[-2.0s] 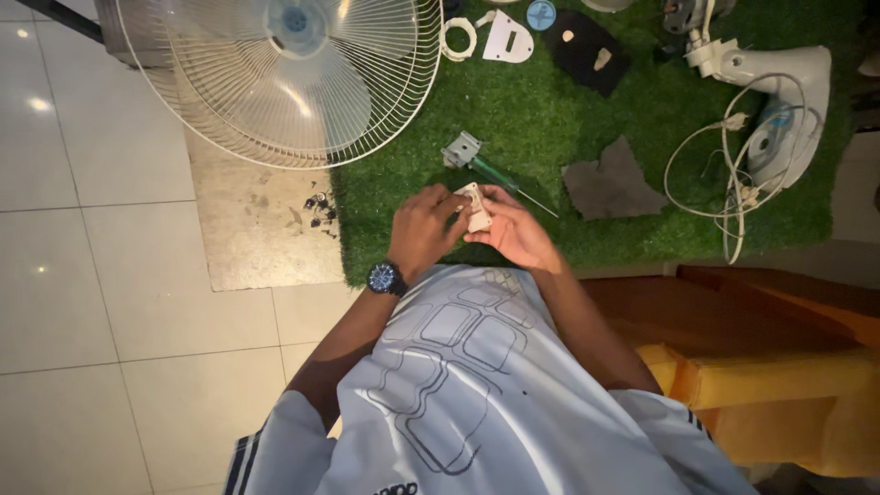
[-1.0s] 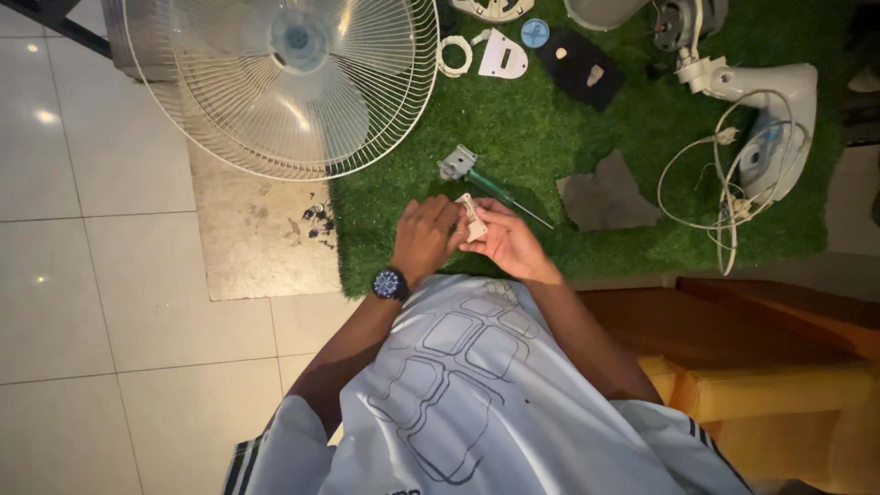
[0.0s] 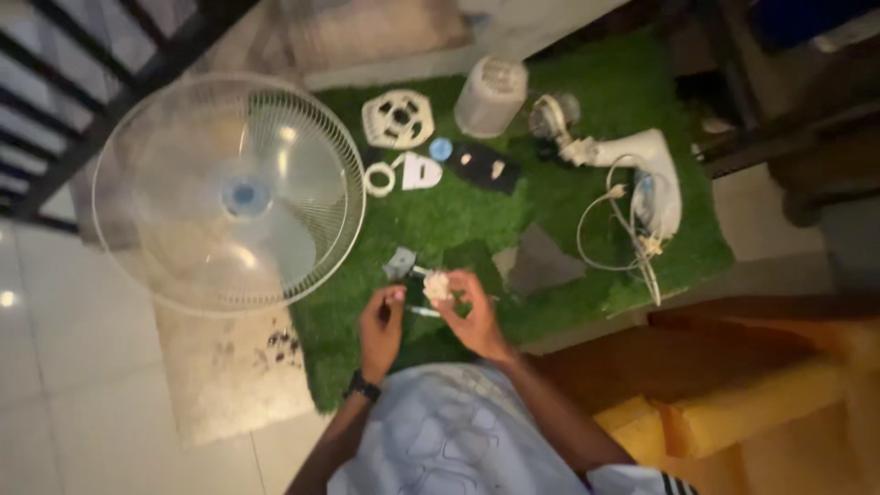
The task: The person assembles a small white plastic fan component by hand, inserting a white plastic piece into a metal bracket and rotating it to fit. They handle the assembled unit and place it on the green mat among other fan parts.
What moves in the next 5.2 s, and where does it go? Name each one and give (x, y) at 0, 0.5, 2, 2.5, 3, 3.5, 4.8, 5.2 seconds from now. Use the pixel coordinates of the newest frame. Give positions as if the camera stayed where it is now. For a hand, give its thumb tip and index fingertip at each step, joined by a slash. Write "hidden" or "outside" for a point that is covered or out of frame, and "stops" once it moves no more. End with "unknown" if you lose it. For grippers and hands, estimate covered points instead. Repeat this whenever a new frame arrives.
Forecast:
white plastic gearbox housing: (437, 286) (451, 295) (466, 260) (394, 299) (380, 304) (405, 286) (427, 280) (432, 285)
green-handled screwdriver: (420, 279) (420, 279) (420, 279) (420, 279) (409, 276) (469, 342) (553, 274) (469, 294)
left hand: (398, 296)/(403, 293) (406, 288)/(408, 282) (431, 285)/(425, 276) (397, 298)/(380, 286) (360, 314)/(373, 293) (392, 296)/(383, 276) (404, 282)/(415, 269) (409, 289)/(419, 273)
right hand: (438, 305)/(448, 278) (447, 308)/(462, 289) (480, 247)/(462, 245) (422, 268)/(416, 267) (409, 275)/(412, 257) (482, 257)/(484, 237) (523, 233)/(521, 230) (452, 267)/(450, 243)

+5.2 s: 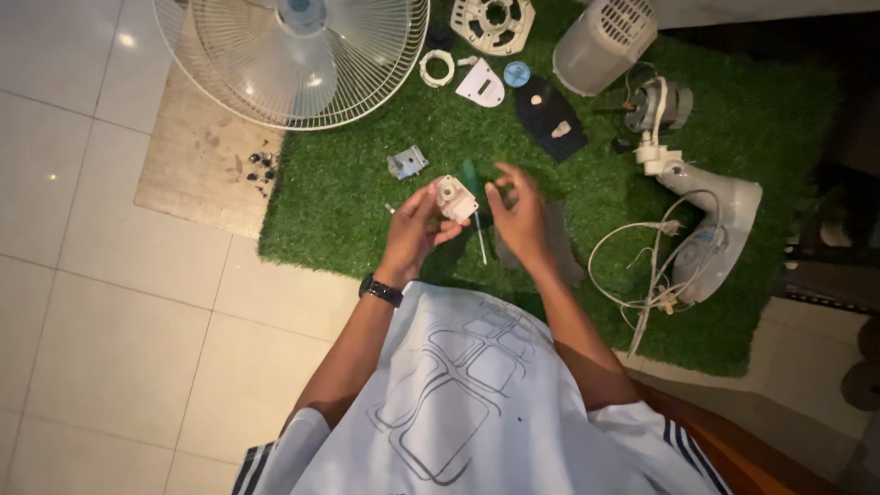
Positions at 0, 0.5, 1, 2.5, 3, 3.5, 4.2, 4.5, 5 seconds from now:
white plastic gearbox housing: (455, 199) (465, 205) (495, 217) (500, 236) (495, 234) (444, 211) (460, 200) (479, 191) (481, 193)
green-handled screwdriver: (474, 197) (474, 197) (474, 197) (474, 197) (474, 197) (474, 197) (505, 176) (518, 221) (498, 234)
small round white gear: hidden (469, 201) (558, 202) (505, 225) hidden hidden hidden hidden hidden
left hand: (430, 190)/(449, 181) (447, 192)/(459, 178) (465, 203)/(485, 183) (486, 218)/(503, 204) (485, 218)/(503, 199) (434, 197)/(446, 183) (435, 189)/(457, 162) (455, 180)/(478, 156) (460, 175)/(487, 158)
right hand: (485, 193)/(495, 168) (477, 211)/(478, 191) (582, 205)/(555, 207) (511, 238)/(517, 212) (505, 232)/(504, 209) (474, 207)/(476, 205) (526, 213)/(518, 225) (539, 249)/(538, 249) (534, 249)/(530, 245)

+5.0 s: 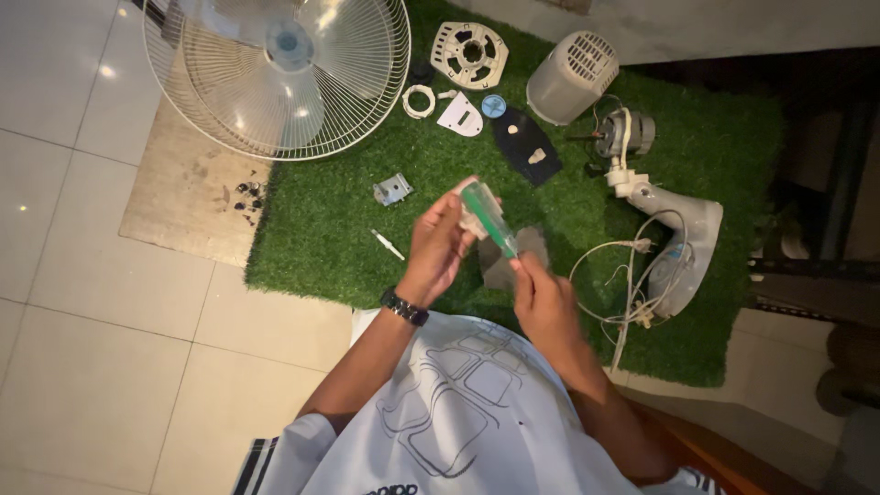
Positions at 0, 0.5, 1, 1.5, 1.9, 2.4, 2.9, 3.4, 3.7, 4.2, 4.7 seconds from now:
white plastic gearbox housing: (472, 216) (469, 209) (490, 214) (477, 189) (469, 190) (462, 193) (348, 215) (312, 286) (328, 290) (331, 293) (353, 285)
green-handled screwdriver: (498, 231) (500, 220) (518, 219) (569, 220) (520, 219) (551, 234) (459, 203) (417, 205) stops
thin white plastic shaft: (388, 245) (388, 245) (388, 245) (388, 245) (388, 245) (388, 245) (388, 245) (388, 245) (388, 245) (396, 231) (438, 237)
left hand: (452, 199)/(476, 184) (454, 189)/(470, 172) (483, 196)/(490, 173) (461, 180)/(474, 154) (451, 175)/(470, 150) (440, 179)/(461, 150) (309, 207)/(338, 181) (302, 274)/(304, 258) (309, 276)/(323, 263) (311, 277)/(327, 265) (333, 266)/(351, 259)
right hand: (523, 267)/(519, 263) (521, 259)/(520, 262) (537, 257)/(531, 258) (551, 255)/(542, 259) (526, 256)/(522, 256) (530, 255)/(523, 254) (473, 223)/(471, 231) (432, 219)/(439, 211) (377, 228)/(388, 222) (398, 230)/(404, 233) (455, 236)/(448, 236)

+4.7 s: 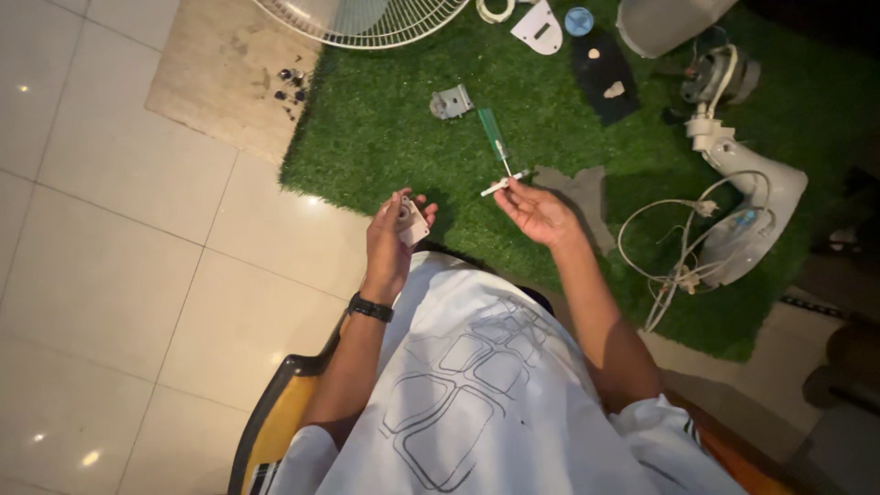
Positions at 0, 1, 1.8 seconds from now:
white plastic gearbox housing: (411, 221) (449, 225) (453, 228)
thin white plastic shaft: (503, 183) (539, 199) (577, 251)
left hand: (393, 198)/(411, 192) (437, 197)/(455, 197) (444, 199)/(461, 199)
right hand: (517, 183)/(509, 183) (547, 206)/(541, 188) (575, 254)/(580, 240)

